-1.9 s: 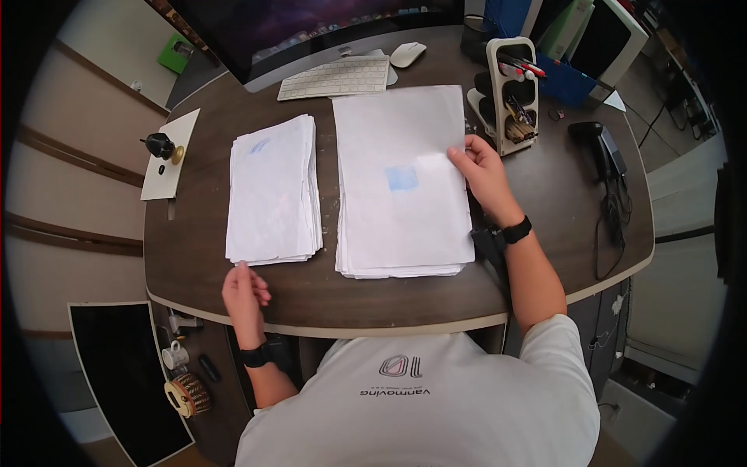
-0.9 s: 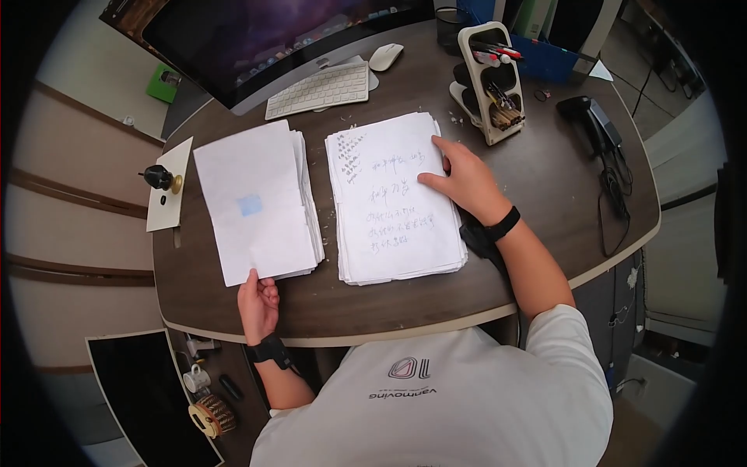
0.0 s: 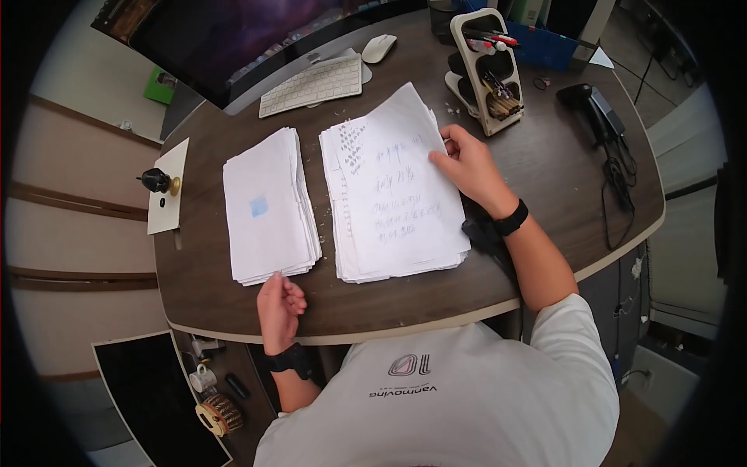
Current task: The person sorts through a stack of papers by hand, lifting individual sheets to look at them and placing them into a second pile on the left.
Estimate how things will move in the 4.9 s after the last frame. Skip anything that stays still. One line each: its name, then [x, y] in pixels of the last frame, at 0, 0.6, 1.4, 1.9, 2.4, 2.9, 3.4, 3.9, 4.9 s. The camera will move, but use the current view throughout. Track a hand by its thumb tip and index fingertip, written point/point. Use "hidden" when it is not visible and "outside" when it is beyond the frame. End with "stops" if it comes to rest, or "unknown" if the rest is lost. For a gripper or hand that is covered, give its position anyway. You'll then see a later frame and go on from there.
white sheet with blue handwritten lines: [399, 189] [356, 173] [252, 208] [264, 209] [264, 209] [264, 209] [264, 209] hidden hidden
creased sheet with short number columns: hidden hidden [392, 194] [394, 192] [393, 184] [384, 195] [284, 212] [256, 213] [265, 211]
white sheet with faint orange marks: hidden hidden hidden hidden hidden hidden [392, 193] [392, 193] [386, 159]
left hand: [273, 271]/[286, 287] [347, 256]/[362, 251] [260, 263]/[269, 262] [271, 278]/[292, 289] [384, 271]/[409, 270] [365, 266]/[383, 275] [276, 275]/[292, 279] [251, 269]/[262, 270] [364, 265]/[385, 262]
right hand: [433, 156]/[439, 140] [418, 154]/[416, 150] [428, 173]/[435, 132] [433, 161]/[422, 130] [436, 154]/[420, 141] [431, 154]/[417, 140] [428, 159]/[437, 132] [429, 169]/[435, 134] [434, 135]/[429, 130]

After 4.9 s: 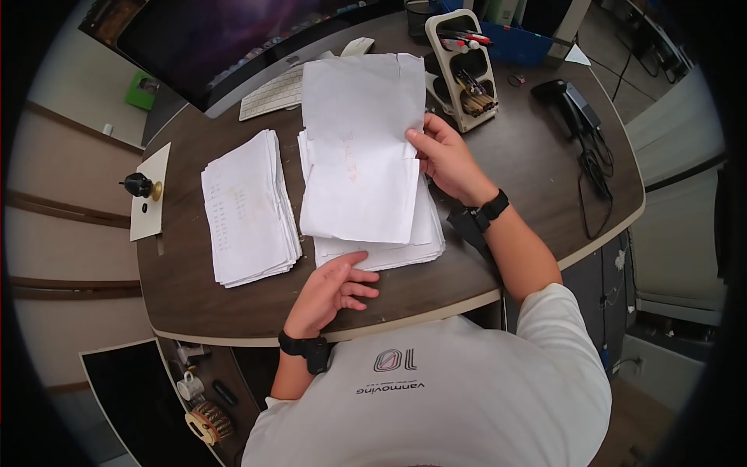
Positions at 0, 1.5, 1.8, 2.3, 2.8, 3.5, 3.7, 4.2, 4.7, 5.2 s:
white sheet with faint orange marks: [362, 155] [240, 211] [247, 212] [247, 212] [247, 212] hidden hidden hidden hidden hidden
blank sheet with torn edges: hidden [372, 179] [373, 178] [363, 156] [320, 189] [252, 219] [232, 211] [242, 208] stops
left hand: [343, 260]/[364, 258] [246, 266]/[254, 265] [248, 272]/[269, 279] [341, 258]/[363, 257] [309, 261]/[321, 263] [238, 286]/[250, 281] [230, 271]/[239, 272] [239, 262]/[249, 267] [270, 281]/[283, 288] [333, 246]/[325, 233]
right hand: [409, 132]/[404, 127] [399, 156]/[415, 127] [407, 156]/[414, 124] [407, 134]/[405, 126] [412, 132]/[408, 134] [401, 161]/[408, 130] [402, 158]/[409, 128] [401, 159]/[408, 128] [409, 151]/[409, 129] [409, 151]/[409, 131]

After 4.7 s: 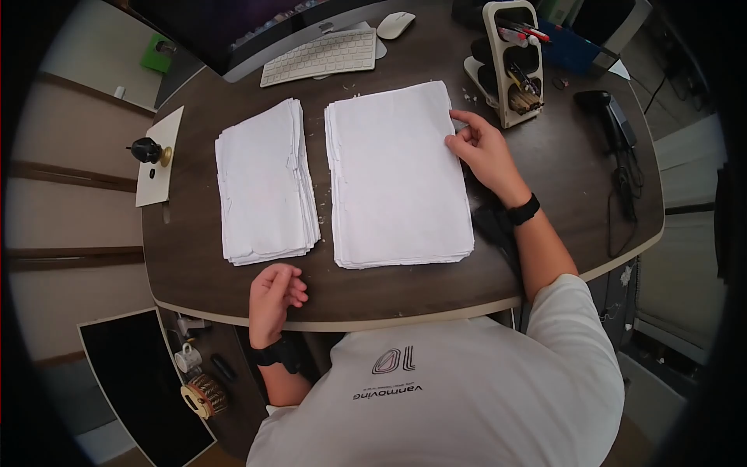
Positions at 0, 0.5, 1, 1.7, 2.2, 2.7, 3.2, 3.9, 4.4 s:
blank white sheet: [399, 175] [398, 176] [399, 175] [406, 173] [408, 146] [394, 149] [227, 182] [252, 187] [260, 186]
blank white sheet: hidden hidden hidden hidden [398, 176] [398, 176] [398, 176] [398, 176] [409, 159]
left hand: [284, 265]/[296, 273] [357, 234]/[349, 218] [364, 217]/[347, 202] [364, 222]/[357, 205] [362, 226]/[362, 216] [382, 237]/[396, 226] [250, 243]/[257, 235] [260, 237]/[268, 231] [269, 265]/[294, 270]
right hand: [449, 140]/[449, 116] [450, 140]/[450, 118] [448, 141]/[450, 118] [443, 139]/[448, 137] [460, 118]/[453, 107] [462, 128]/[460, 108] [449, 130]/[445, 123] [443, 147]/[455, 113] [459, 126]/[460, 123]

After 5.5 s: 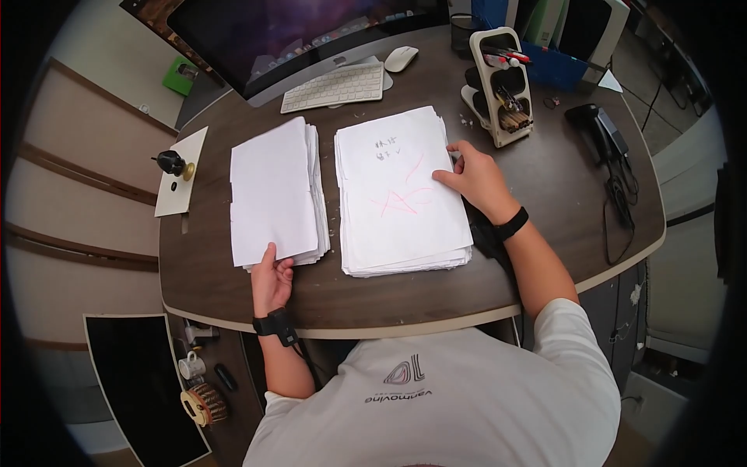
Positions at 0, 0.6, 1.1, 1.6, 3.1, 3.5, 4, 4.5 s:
white sheet with red grade mark: [402, 190] [404, 186] [366, 174] [245, 196] [265, 205] hidden hidden hidden
white sheet with one written column: hidden hidden hidden [401, 194] [351, 172] [276, 191] [281, 199] [282, 199]
left hand: [268, 241]/[274, 241] [282, 269]/[301, 278] [352, 243]/[370, 243] [252, 252]/[264, 250] [338, 249]/[356, 254] [267, 252]/[280, 255] [261, 256]/[273, 259] [220, 269]/[217, 269]
right hand: [439, 175]/[452, 152] [442, 165]/[449, 155] [424, 172]/[423, 167] [434, 178]/[447, 143] [441, 148]/[443, 151] [432, 177]/[447, 146] [436, 182]/[448, 143] [436, 182]/[447, 144]

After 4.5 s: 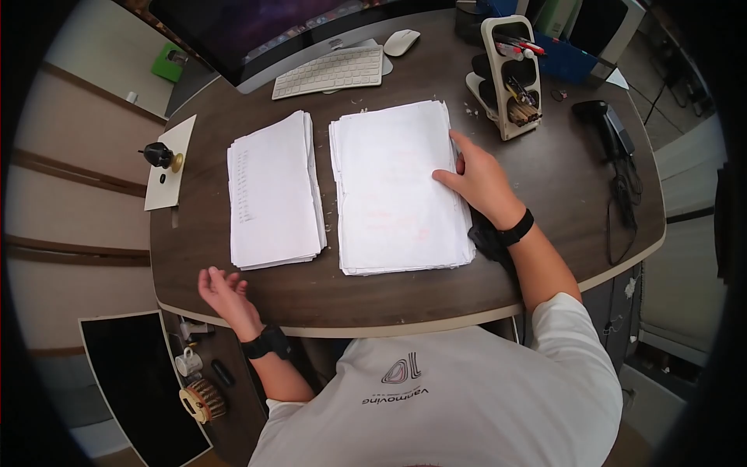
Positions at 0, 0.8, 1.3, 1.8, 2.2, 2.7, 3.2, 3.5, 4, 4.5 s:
white sheet with faint pink marks: [400, 188] [400, 188] [402, 191] [402, 190] [368, 151] [276, 192] stops
white sheet with red drawing: hidden hidden hidden hidden [373, 195] [373, 195] [373, 195] [373, 195] [403, 193] [422, 166]
left hand: [212, 269]/[209, 268] [270, 171]/[241, 157] [242, 180]/[222, 174] [363, 240]/[361, 235] [417, 320]/[409, 314] [403, 324]/[402, 317] [394, 319]/[388, 314] [372, 268]/[369, 254] [377, 254]/[370, 218] [376, 252]/[372, 222]
right hand: [440, 176]/[452, 135] [445, 177]/[455, 132] [446, 178]/[452, 133] [442, 167]/[448, 147] [416, 130]/[416, 124] [286, 168]/[297, 158] [390, 159]/[411, 136] [434, 173]/[456, 141] [453, 164]/[460, 144] [481, 131]/[483, 127]

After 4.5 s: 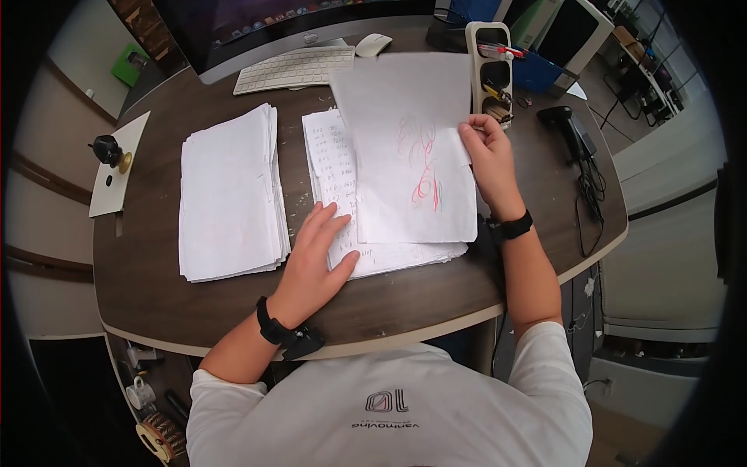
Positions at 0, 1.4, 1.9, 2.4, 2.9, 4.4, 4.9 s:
white sheet with red drawing: [411, 154] [196, 190] [227, 190] [238, 191] [238, 191] [238, 191] hidden
white sheet with two long number columns: [338, 187] [338, 187] [386, 184] [388, 185] [401, 150] [299, 195] [230, 189]
left hand: [353, 255]/[348, 221] [203, 259]/[216, 253] [217, 242]/[231, 247] [320, 272]/[337, 281] [385, 267]/[404, 264] [282, 270]/[298, 255] [213, 262]/[215, 258]
right hand: [462, 126]/[462, 123] [426, 169]/[445, 146] [429, 174]/[441, 141] [436, 173]/[443, 148] [454, 131]/[450, 128] [432, 153]/[440, 141] [426, 159]/[438, 132]

